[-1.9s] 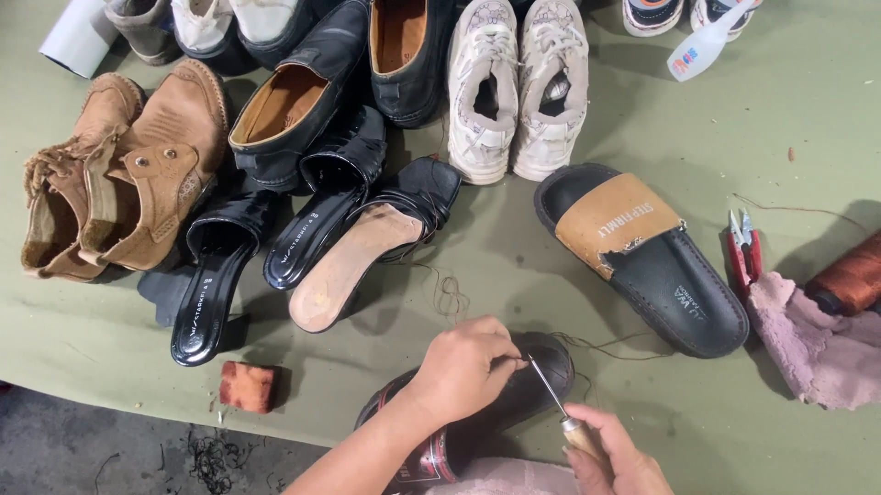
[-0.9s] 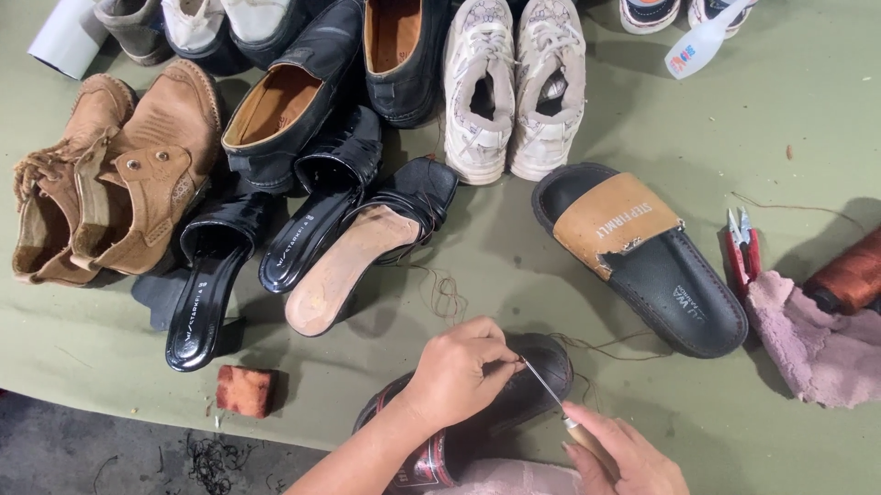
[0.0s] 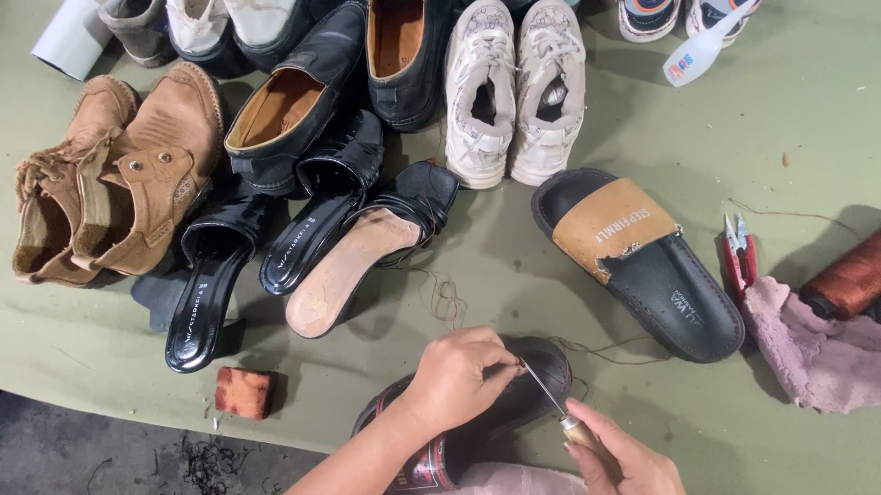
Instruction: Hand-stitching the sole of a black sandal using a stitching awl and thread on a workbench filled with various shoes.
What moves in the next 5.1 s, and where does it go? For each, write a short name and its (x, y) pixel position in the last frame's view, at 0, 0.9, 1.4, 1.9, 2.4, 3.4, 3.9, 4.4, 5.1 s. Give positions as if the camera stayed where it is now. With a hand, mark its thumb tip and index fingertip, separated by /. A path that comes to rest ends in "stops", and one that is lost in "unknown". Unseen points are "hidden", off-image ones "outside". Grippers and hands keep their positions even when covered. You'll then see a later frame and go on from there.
wooden-handled stitching awl: (573, 425) (573, 422) (570, 418) (565, 417) (563, 413) (606, 435) (591, 430) (575, 424) (575, 424)
brown stitching thread: (520, 363) (521, 367) (522, 372) (517, 371) (524, 374) (501, 356) (517, 359) (516, 361) (497, 347)
left hand: (517, 362)/(513, 367) (513, 367)/(508, 375) (516, 373)/(511, 378) (502, 377)/(501, 386) (517, 378)/(520, 379) (501, 359)/(498, 363) (494, 358)/(513, 361) (492, 359)/(516, 357) (509, 369)/(513, 365)
right hand: (575, 443)/(575, 403) (579, 440)/(576, 404) (574, 439)/(570, 396) (580, 433)/(558, 397) (581, 429)/(559, 396) (616, 452)/(598, 411) (520, 386)/(536, 381) (528, 357)/(544, 372) (507, 344)/(511, 349)

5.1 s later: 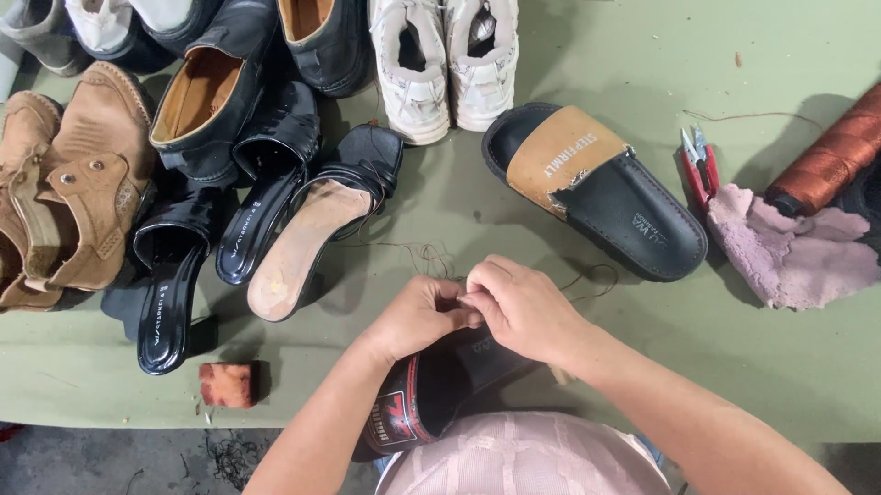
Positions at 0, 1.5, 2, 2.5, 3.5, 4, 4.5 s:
brown stitching thread: (464, 298) (448, 278) (456, 287) (473, 298) (489, 323) (484, 317) (487, 313)
left hand: (480, 317)/(484, 313) (439, 279)/(443, 290) (447, 286)/(446, 295) (458, 292)/(455, 301) (481, 325)/(482, 329) (476, 311)/(475, 322) (478, 311)/(481, 312)

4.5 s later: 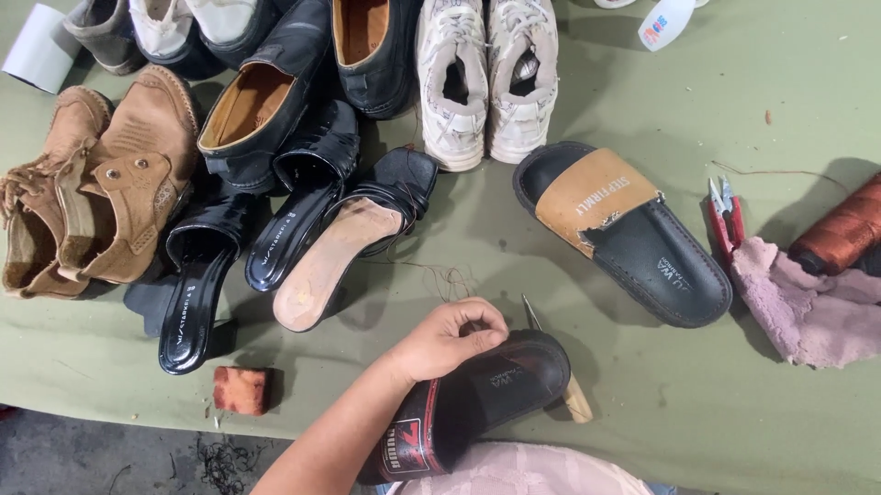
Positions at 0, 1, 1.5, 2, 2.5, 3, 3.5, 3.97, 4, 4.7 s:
black slide sandal with red-trimmed strap: (468, 401) (447, 405) (448, 398) (453, 396) (446, 399) stops
wooden-handled stitching awl: (570, 385) (570, 385) (570, 385) (570, 385) (570, 385) (570, 385) (552, 348) (585, 352) (591, 355) (529, 387)
brown stitching thread: (509, 338) (477, 321) (484, 301) (467, 260) (485, 325) (484, 307) (468, 291) stops
left hand: (503, 335)/(505, 337) (469, 323)/(465, 335) (478, 298)/(476, 309) (467, 288)/(461, 267) (483, 325)/(480, 329) (476, 307)/(469, 325) (466, 294)/(461, 312) stops
right hand: (721, 455)/(743, 460) (500, 359)/(508, 364) (495, 363)/(507, 358) (497, 359)/(505, 352) (498, 360)/(506, 359) (495, 349)/(508, 356) (552, 382)/(564, 359) (589, 388)/(582, 358) (593, 391)/(588, 364) (548, 413)/(526, 370)

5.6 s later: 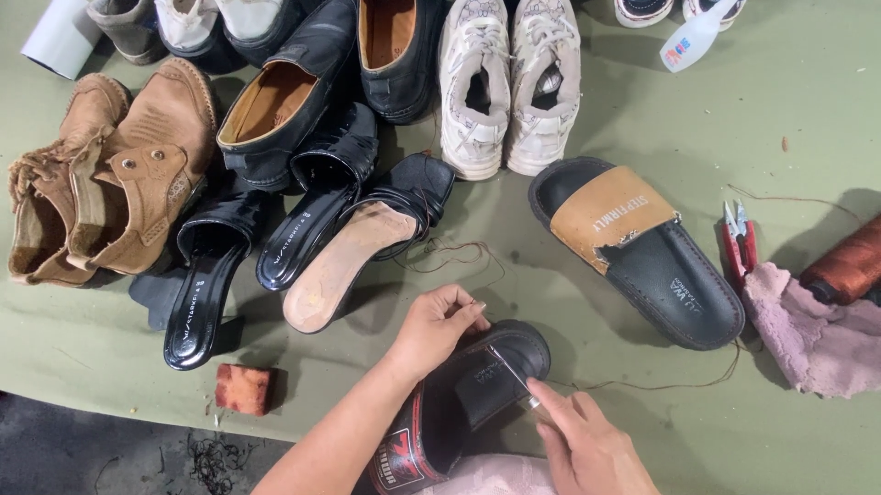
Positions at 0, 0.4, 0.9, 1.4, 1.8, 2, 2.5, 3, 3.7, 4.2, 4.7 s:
black slide sandal with red-trimmed strap: (452, 406) (451, 404) (458, 405) (467, 393) (476, 377) (475, 376) (474, 376) (460, 384) (443, 396) stops
wooden-handled stitching awl: (535, 400) (530, 397) (533, 396) (520, 385) (514, 386) (512, 388) (509, 382) (509, 376) (513, 368) (515, 366) (516, 375)
brown stitching thread: (483, 304) (479, 317) (478, 326) (474, 327) (476, 329) (477, 331) (477, 331) (468, 328) (482, 307) stops
left hand: (481, 306)/(476, 320) (474, 321)/(475, 326) (468, 350)/(474, 332) (467, 340)/(467, 335) (466, 334)/(471, 324) (466, 335)/(471, 324) (462, 335)/(469, 326) (462, 321)/(467, 323) (476, 302)/(475, 309) (486, 305)/(481, 306) (478, 303)/(476, 309)
right hand: (545, 429)/(531, 381) (537, 419)/(532, 384) (545, 423)/(533, 375) (534, 410)/(516, 369) (529, 411)/(514, 370) (527, 412)/(513, 371) (520, 402)/(506, 363) (515, 385)/(500, 356) (522, 387)/(505, 353) (522, 387)/(505, 352) (522, 398)/(510, 359)

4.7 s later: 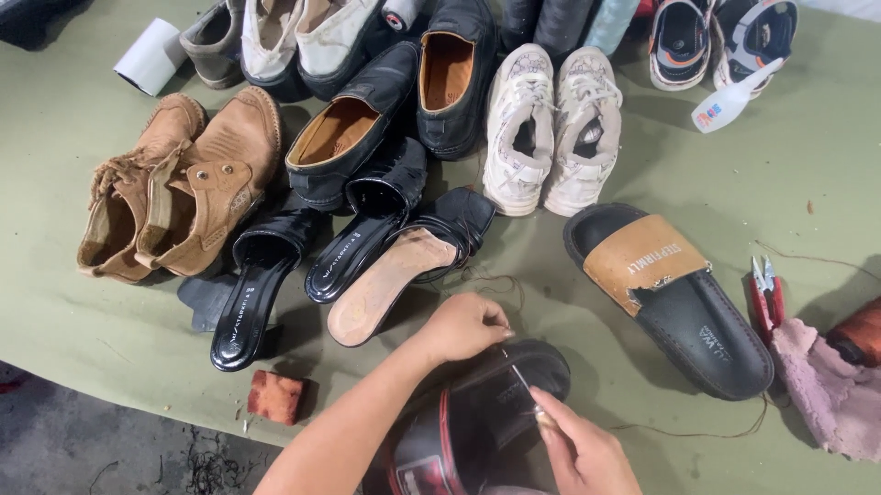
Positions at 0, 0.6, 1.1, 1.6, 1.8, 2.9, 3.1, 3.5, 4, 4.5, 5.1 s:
black slide sandal with red-trimmed strap: (471, 424) (475, 433) (488, 434) (489, 423) (491, 427) (494, 457) (496, 457) (502, 456) (501, 453) (499, 445) (503, 454)
wooden-handled stitching awl: (540, 408) (554, 436) (563, 425) (592, 469) (596, 466) (633, 465) (651, 466) (673, 472) outside (716, 462) (716, 462)
brown stitching thread: (511, 334) (534, 420) (534, 420) (527, 390) (539, 401) (562, 434) (566, 422) (570, 416) (562, 428) (557, 389) (561, 410)
left hand: (508, 333)/(506, 338) (504, 373)/(505, 298) (531, 401)/(557, 359) (524, 383)/(537, 342) (530, 388)/(547, 349) (539, 409)/(541, 395) (536, 408)/(541, 399) (530, 404)/(548, 396) (546, 401)/(536, 407) (542, 384)/(538, 394) (546, 404)/(541, 414)
right hand: (546, 431)/(535, 391) (548, 452)/(537, 419) (555, 452)/(548, 427) outside/(586, 469) outside/(583, 463) outside/(617, 455) outside/(635, 456) outside/(646, 465) outside (654, 427)/(667, 387) (559, 425)/(563, 427)

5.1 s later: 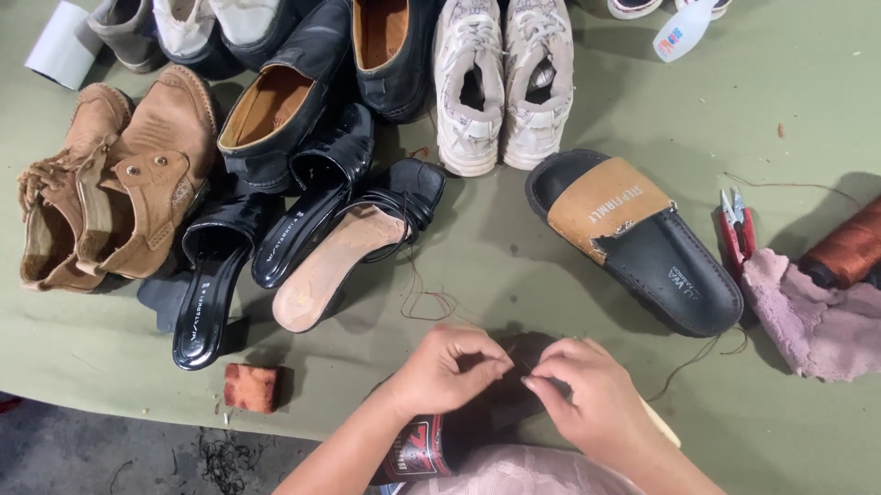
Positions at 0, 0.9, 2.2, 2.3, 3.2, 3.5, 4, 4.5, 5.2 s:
black slide sandal with red-trimmed strap: (471, 417) (465, 436) (483, 411) (483, 411) (476, 409) (474, 411) (480, 414) (475, 414) (495, 390)
brown stitching thread: (518, 368) (525, 365) (526, 361) (524, 365) (515, 324) (474, 278) (527, 344) (527, 344) (513, 311)
left hand: (511, 363)/(507, 372) (516, 387)/(514, 395) (503, 341)/(500, 347) (503, 338)/(495, 350) (501, 296)/(504, 309) (488, 286)/(479, 270) (524, 337)/(495, 359) (521, 341)/(521, 343) (509, 311)/(500, 326)
right hand: (529, 380)/(534, 382) (551, 378)/(517, 374) unknown

